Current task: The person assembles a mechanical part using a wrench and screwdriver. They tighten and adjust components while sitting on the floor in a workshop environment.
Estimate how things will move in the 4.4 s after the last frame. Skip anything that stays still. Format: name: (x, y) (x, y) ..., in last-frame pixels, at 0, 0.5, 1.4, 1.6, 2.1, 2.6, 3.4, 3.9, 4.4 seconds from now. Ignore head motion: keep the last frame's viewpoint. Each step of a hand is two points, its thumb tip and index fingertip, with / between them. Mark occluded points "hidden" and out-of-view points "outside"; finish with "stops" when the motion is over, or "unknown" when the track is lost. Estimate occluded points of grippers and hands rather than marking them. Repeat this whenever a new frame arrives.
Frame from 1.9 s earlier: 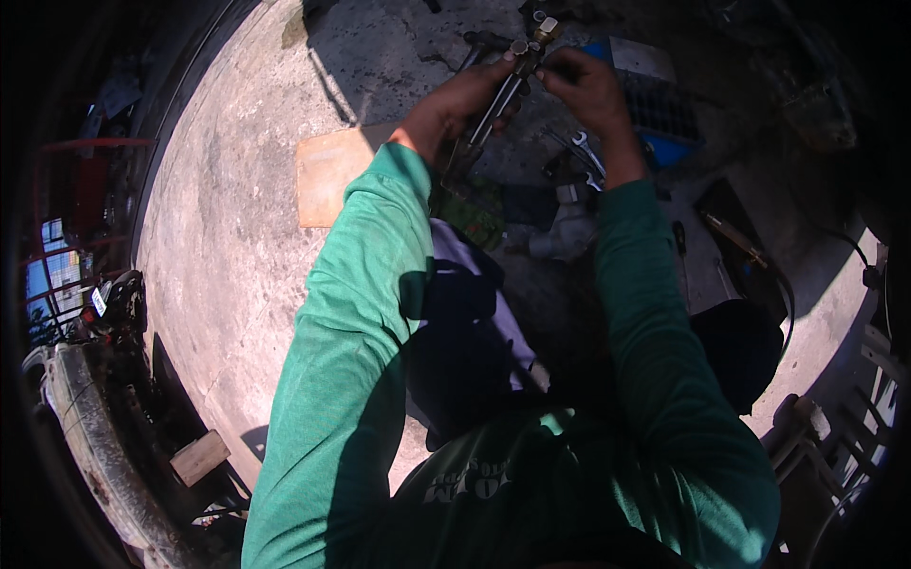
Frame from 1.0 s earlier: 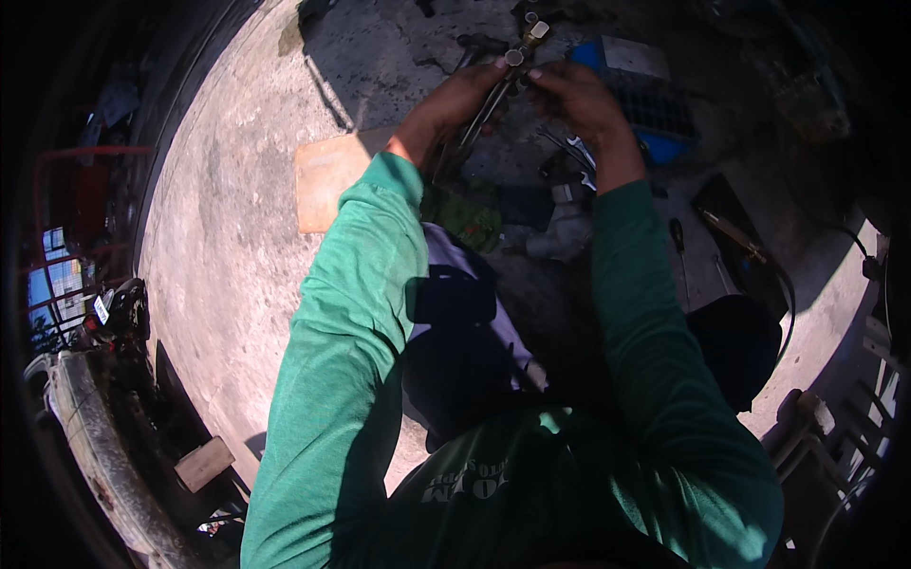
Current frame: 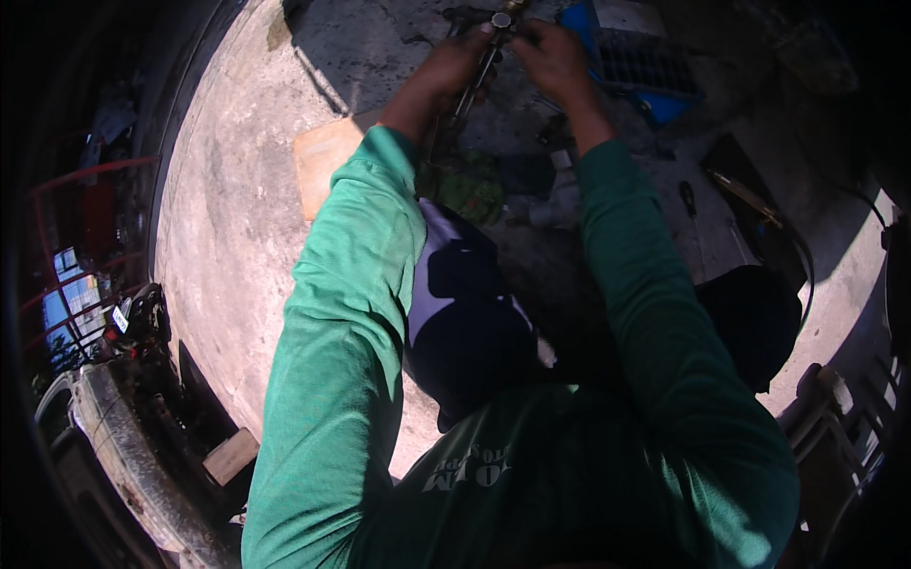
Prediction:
brass and steel cutting torch attachment: (477, 78) (471, 77) (458, 69) (443, 75) (448, 71) (388, 75) (402, 90) (404, 101) (354, 159)
small metal nut: hidden hidden (482, 34) (467, 38) (479, 28) (535, 54) stops
left hand: (492, 26)/(497, 57) (486, 23)/(488, 58) (457, 21)/(477, 56) (442, 26)/(464, 60) (437, 25)/(467, 53) (405, 32)/(396, 27) (420, 53)/(410, 46) (398, 41)/(386, 33) (328, 78)/(327, 82)
right hand: (506, 41)/(513, 36) (505, 40)/(506, 29) (483, 33)/(485, 33) (472, 37)/(476, 38) (493, 25)/(487, 28) (530, 78)/(535, 77) (537, 135)/(533, 122) (682, 197)/(690, 191) (555, 278)/(552, 271)

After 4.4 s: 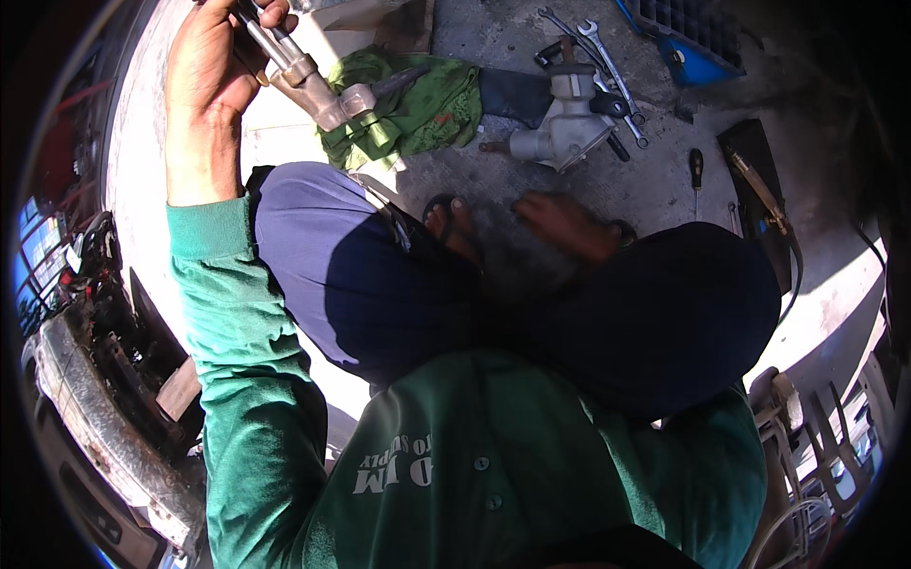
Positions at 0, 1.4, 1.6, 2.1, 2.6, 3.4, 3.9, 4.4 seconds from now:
brass and steel cutting torch attachment: (285, 54) (340, 8) (339, 29) outside outside (355, 12) (335, 29) (334, 30)
black and yellow handled screwdriver: (696, 185) (696, 185) (696, 185) (740, 182) (850, 182) (571, 81) (536, 124) (497, 81)
right hand: (528, 219)/(525, 210) (702, 69)/(701, 59) (704, 110)/(708, 104) (695, 173)/(697, 155) (843, 224)/(857, 155) (618, 143)/(577, 96) (600, 185)/(535, 87) (652, 228)/(558, 84)

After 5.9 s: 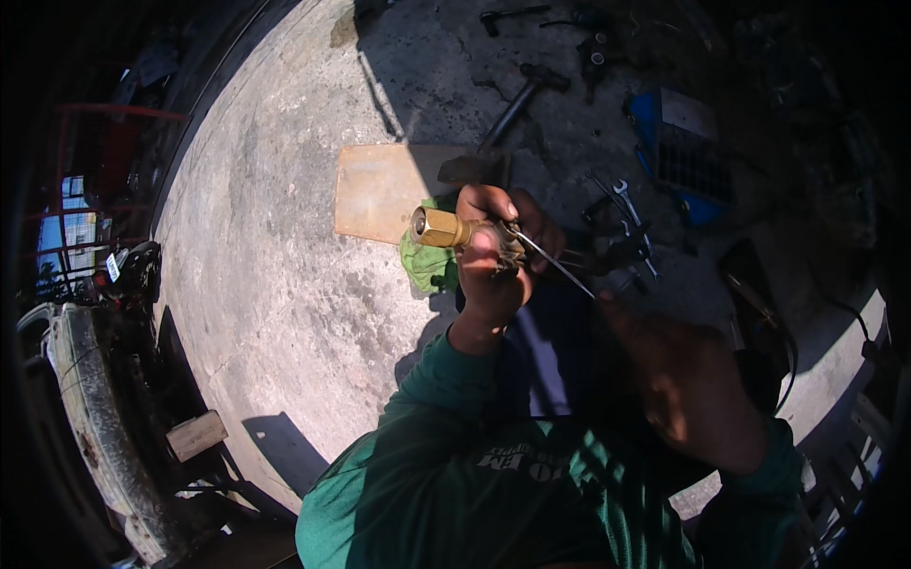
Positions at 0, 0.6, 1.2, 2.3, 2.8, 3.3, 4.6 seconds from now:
brass and steel cutting torch attachment: (524, 248) (515, 250) (496, 213) (608, 331) (586, 263) (591, 273) (575, 274)
black and yellow handled screwdriver: (587, 290) (565, 294) (768, 256) hidden hidden hidden hidden
small valve stem with spring: hidden hidden hidden (595, 326) (668, 267) (631, 255) (616, 247)
left hand: (473, 249)/(506, 212) (443, 236)/(495, 210) (427, 163)/(492, 165) (584, 279)/(620, 286) (573, 214)/(620, 238) (622, 259)/(624, 246) (610, 262)/(603, 240)
right hand: (650, 370)/(610, 292) (604, 371)/(577, 306) (769, 294)/(766, 268) (644, 348)/(660, 335) (696, 297)/(696, 279) (654, 271)/(653, 255) (642, 271)/(643, 253)

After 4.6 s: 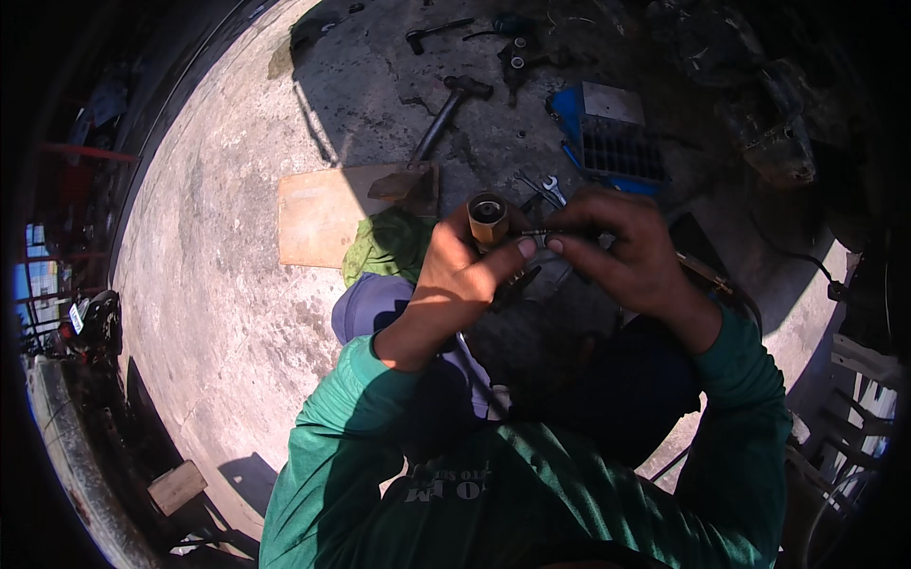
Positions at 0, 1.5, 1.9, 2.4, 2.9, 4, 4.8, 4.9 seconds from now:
brass and steel cutting torch attachment: (495, 263) (428, 256) (461, 286) (524, 274) (582, 232) (678, 303) (619, 259) (619, 258)
small valve stem with spring: (538, 235) hidden hidden (617, 190) stops
left hand: (527, 245)/(519, 226) (346, 171)/(425, 161) (419, 218)/(457, 225) (502, 172)/(544, 229) (562, 124)/(604, 207) (624, 283)/(638, 250) (572, 248)/(579, 225) (573, 248)/(579, 225)
right hand: (560, 248)/(558, 230) (682, 199)/(680, 196) (638, 193)/(644, 184) (616, 290)/(621, 288) (620, 271)/(612, 258) (725, 334)/(719, 303) (653, 297)/(651, 279) (653, 297)/(651, 279)

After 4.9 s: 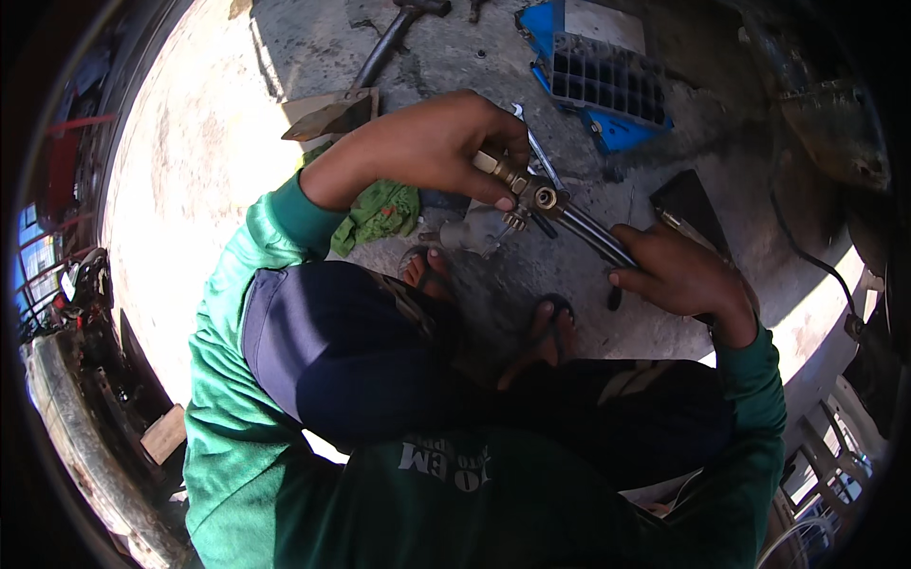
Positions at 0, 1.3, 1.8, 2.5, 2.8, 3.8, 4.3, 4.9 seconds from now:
brass and steel cutting torch attachment: (572, 219) (570, 225) (567, 225) (565, 226) (567, 219) (579, 280) (605, 319) (623, 344)
black and yellow handled screwdriver: (615, 294) (615, 294) (615, 294) (615, 294) (621, 276) (632, 239) (658, 231) (696, 292)
left hand: (499, 201)/(515, 168) (500, 210)/(521, 178) (498, 211)/(517, 177) (494, 211)/(512, 179) (497, 201)/(523, 158) (564, 146)/(579, 206) (611, 210)/(610, 254) (634, 242)/(626, 279)
right hand: (618, 279)/(621, 252) (613, 287)/(612, 263) (613, 288)/(614, 260) (613, 291)/(616, 262) (612, 285)/(613, 260) (638, 239)/(646, 232) (655, 252)/(653, 236) (713, 265)/(705, 251)

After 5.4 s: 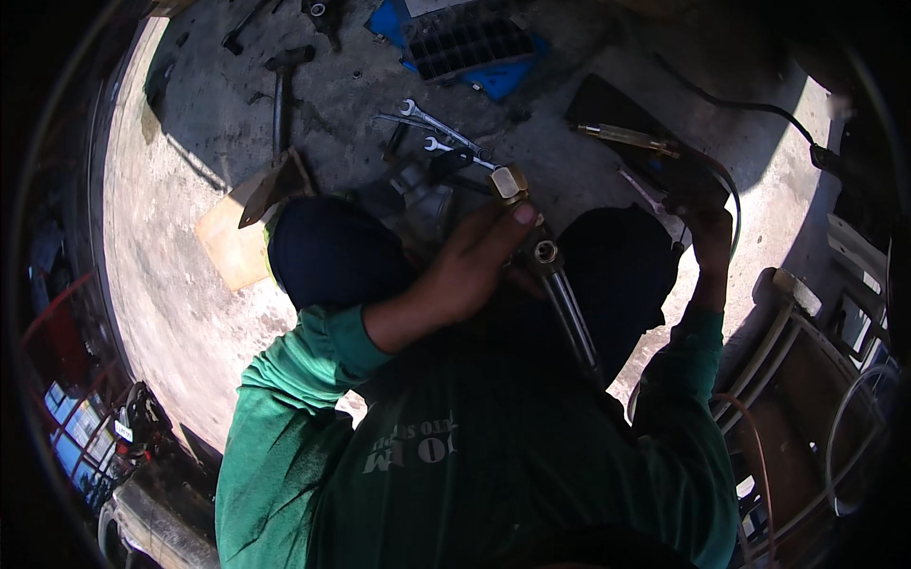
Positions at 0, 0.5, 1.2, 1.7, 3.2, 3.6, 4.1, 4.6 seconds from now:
brass and steel cutting torch attachment: (559, 287) (575, 290) (573, 278) (572, 277) (574, 275) (572, 275) (571, 281) (569, 282)
black and yellow handled screwdriver: (686, 228) (814, 279) (731, 137) (712, 173) (720, 145) (749, 187) (714, 167) (744, 227)
left hand: (528, 202)/(545, 223) (556, 209)/(565, 227) (566, 200)/(571, 209) (563, 212)/(568, 211) (567, 189)/(573, 215) (563, 188)/(571, 215) (563, 193)/(573, 216) (565, 196)/(572, 219)
right hand: (686, 205)/(689, 177) (811, 271)/(764, 233) (718, 143)/(628, 181) (704, 177)/(627, 215) (735, 168)/(648, 218) (746, 206)/(640, 234) (700, 192)/(620, 227) (737, 248)/(634, 257)

